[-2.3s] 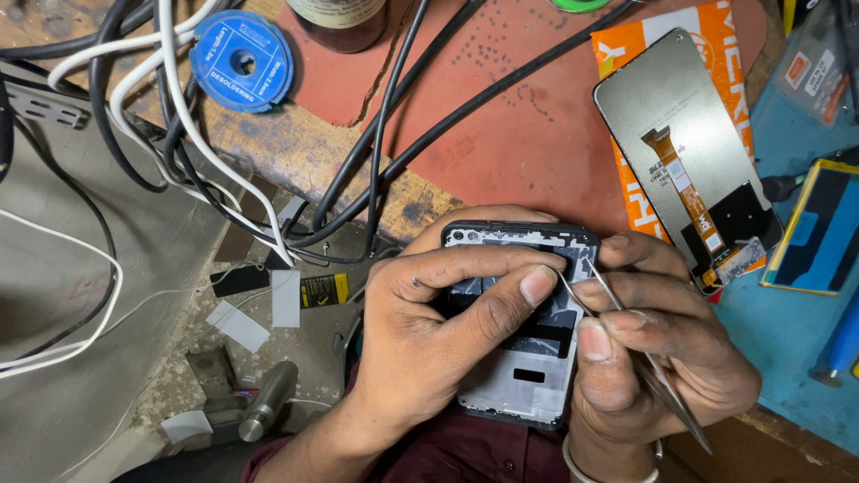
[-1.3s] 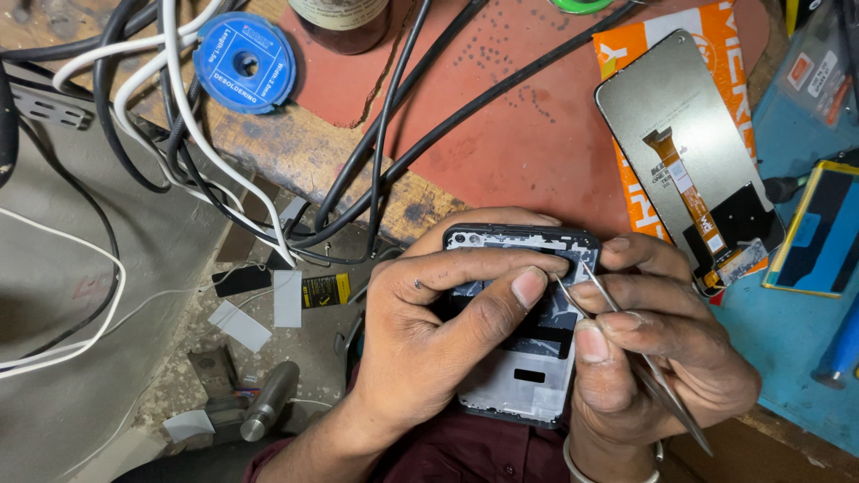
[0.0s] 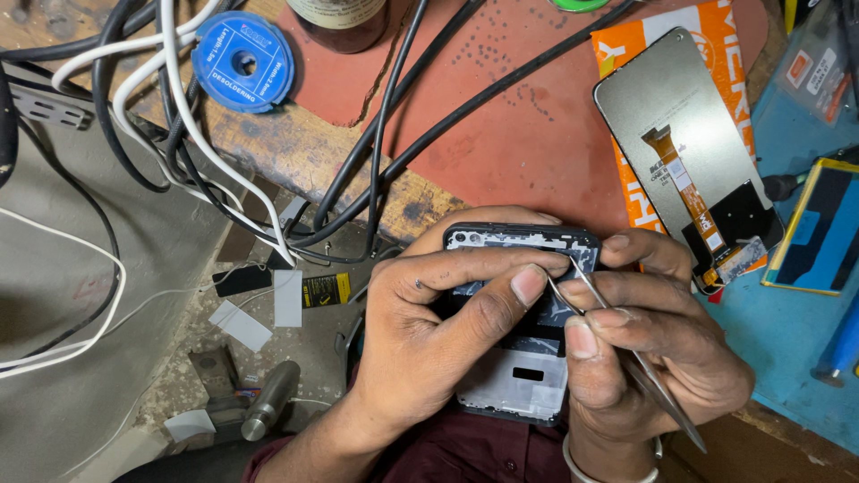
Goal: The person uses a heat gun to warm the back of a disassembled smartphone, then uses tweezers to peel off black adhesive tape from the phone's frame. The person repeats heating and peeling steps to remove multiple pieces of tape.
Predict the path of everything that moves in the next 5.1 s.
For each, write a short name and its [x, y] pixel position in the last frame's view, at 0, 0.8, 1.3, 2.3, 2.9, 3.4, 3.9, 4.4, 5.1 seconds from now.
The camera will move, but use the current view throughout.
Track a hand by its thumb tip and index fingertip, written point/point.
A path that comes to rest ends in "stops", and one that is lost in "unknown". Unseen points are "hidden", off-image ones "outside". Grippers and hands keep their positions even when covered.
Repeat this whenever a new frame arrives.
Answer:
curved metal tweezers: [625, 349] [622, 349] [622, 349] [629, 348] [630, 349] [725, 331] [688, 325] [694, 331] [723, 333]
left hand: [531, 287]/[547, 274] [522, 288]/[545, 272] [524, 288]/[547, 272] [522, 287]/[545, 271] [524, 284]/[545, 271] [525, 278]/[550, 258] [527, 279]/[555, 260] [539, 289]/[545, 273] [543, 301]/[553, 276]
right hand: [578, 320]/[601, 319] [573, 320]/[600, 318] [574, 318]/[599, 319] [580, 321]/[605, 315] [586, 322]/[609, 320] [720, 350]/[739, 292] [560, 273]/[621, 289] [570, 292]/[628, 295] [601, 295]/[660, 308]

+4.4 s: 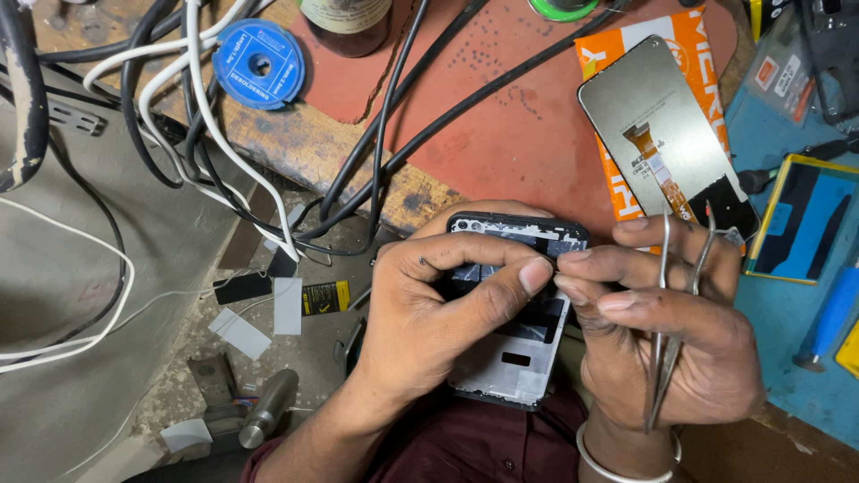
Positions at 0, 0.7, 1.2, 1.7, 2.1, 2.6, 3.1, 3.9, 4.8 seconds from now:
disassembled smartphone frame: [509, 311] [509, 310] [509, 309] [508, 311] [509, 318] [530, 431] outside [574, 478] [572, 479]
curved metal tweezers: [675, 315] [701, 317] [705, 322] [688, 333] [696, 338] [722, 402] [742, 477] [769, 454] [768, 461]
left hand: [530, 281]/[537, 265] [534, 291]/[544, 267] [535, 286]/[541, 269] [535, 294]/[541, 281] [539, 302]/[547, 282] [532, 405]/[536, 336] [542, 453]/[567, 387] [562, 413]/[593, 370] [585, 412]/[595, 378]
right hand: [560, 283]/[614, 284] [589, 284]/[644, 295] [596, 281]/[659, 296] [565, 308]/[628, 312] [577, 325]/[629, 332] [621, 371]/[685, 378] [630, 441]/[691, 448] outside/[678, 446] outside/[677, 445]

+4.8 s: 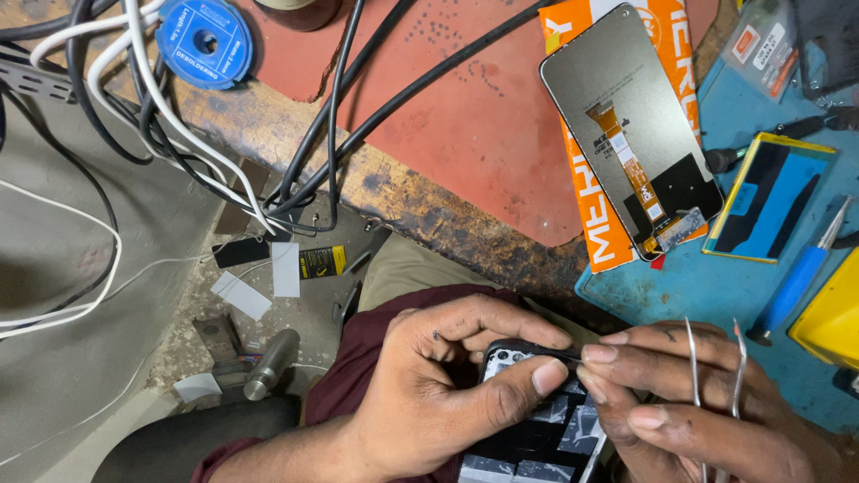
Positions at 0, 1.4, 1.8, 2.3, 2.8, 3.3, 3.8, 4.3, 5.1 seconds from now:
disassembled smartphone frame: [526, 440] [547, 454] [550, 459] [551, 462] [549, 460] [550, 456] [533, 443] [535, 454] [533, 460]
curved metal tweezers: [718, 425] [711, 381] [709, 380] [717, 382] [716, 385] [703, 382] [681, 373] stops
left hand: [544, 381]/[557, 349] [556, 403]/[562, 369] [558, 407]/[564, 374] [561, 414]/[567, 379] [562, 406]/[553, 381] [558, 404]/[560, 373] [540, 392]/[558, 353] [537, 403]/[559, 371] [547, 407]/[553, 379]
right hand: [657, 453]/[636, 409] [604, 415]/[656, 353] [626, 423]/[669, 359] [617, 410]/[671, 356] [635, 415]/[671, 366] [608, 403]/[662, 357] [589, 380]/[635, 340] [594, 394]/[646, 340] [588, 395]/[644, 343]

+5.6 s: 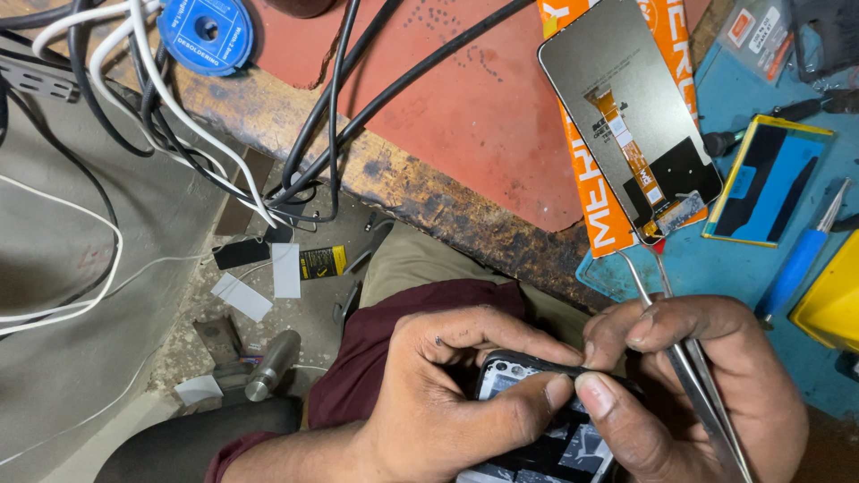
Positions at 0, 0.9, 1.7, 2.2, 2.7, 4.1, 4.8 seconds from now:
disassembled smartphone frame: [537, 449] [540, 452] [536, 457] [535, 459] [533, 453] [507, 419] [482, 392]
curved metal tweezers: [687, 362] [692, 366] [692, 372] [693, 370] [692, 368] [665, 358] [633, 332]
left hand: [551, 398]/[565, 371] [545, 398]/[565, 369] [546, 399]/[560, 376] [537, 410]/[562, 372] [533, 400]/[552, 371] [442, 339]/[541, 284] [422, 314]/[517, 251]
right hand: [599, 383]/[648, 325] [596, 391]/[648, 323] [601, 411]/[648, 347] [608, 413]/[650, 345] [618, 405]/[654, 339] [577, 358]/[612, 324] [537, 317]/[584, 303]

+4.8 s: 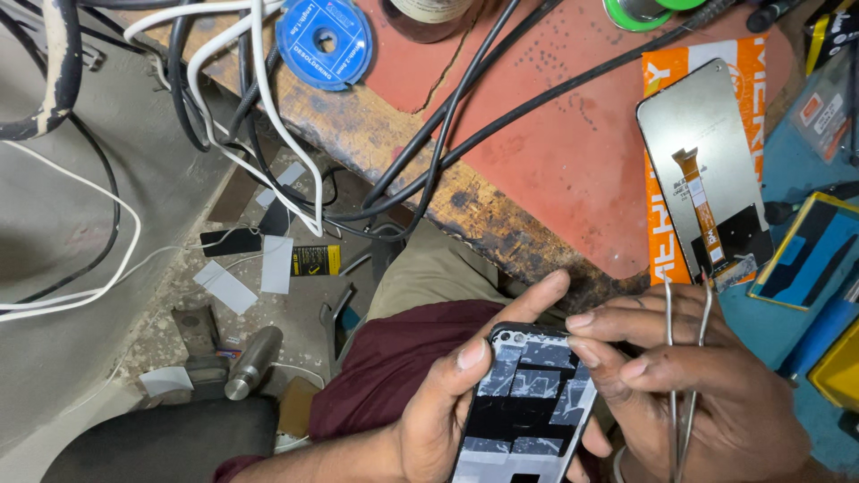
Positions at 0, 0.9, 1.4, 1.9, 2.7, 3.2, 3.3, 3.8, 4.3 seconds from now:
disassembled smartphone frame: [519, 424] [502, 412] [459, 390] [476, 381] [502, 368] [501, 367] [499, 365] [502, 355] [498, 354]
curved metal tweezers: [685, 382] [712, 344] [654, 254] [663, 241] [664, 237] [737, 240] [695, 243] [660, 226] [683, 245]
tiny thin black strip: hidden hidden [578, 209] [573, 226] [579, 242] [594, 222] [598, 217] [594, 223] [591, 229]
left hand: [471, 342]/[553, 283] [458, 335]/[543, 272] [418, 304]/[485, 246] unknown
right hand: [579, 354]/[641, 350] [605, 289]/[662, 281] [590, 219]/[620, 230] [590, 237]/[637, 214] [584, 252]/[644, 219] [656, 224]/[731, 199] [619, 228]/[684, 205] [588, 221]/[649, 205] [610, 237]/[666, 222]

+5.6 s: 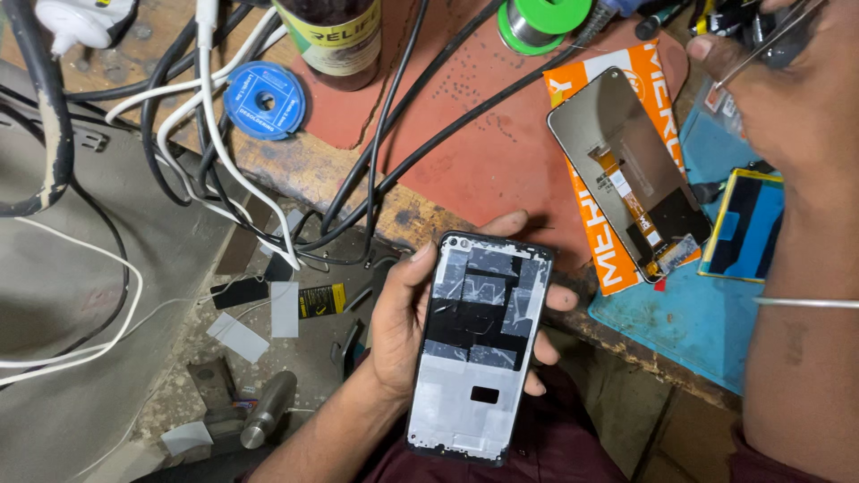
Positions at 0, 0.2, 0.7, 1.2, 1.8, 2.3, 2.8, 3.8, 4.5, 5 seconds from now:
disassembled smartphone frame: [479, 349] [481, 348] [497, 354] [505, 348] stops
curved metal tweezers: [772, 39] [799, 63] [788, 195] [782, 268] [761, 262] [738, 251] [741, 252] hidden hidden hidden
black, yellow and red glue tube: hidden [743, 0] [722, 245] [696, 266] [678, 262] [656, 252] [657, 254] [666, 262] stops
left hand: [428, 239]/[524, 214] [431, 246]/[523, 229] [441, 260]/[523, 231] stops
right hand: [703, 58]/[731, 23] [720, 59]/[739, 24] [752, 259]/[748, 238] [728, 272]/[711, 256] [722, 308]/[717, 258] [691, 340]/[689, 253] [703, 293]/[691, 244] [725, 292]/[721, 255] [741, 305]/[722, 263] [725, 296]/[703, 249]

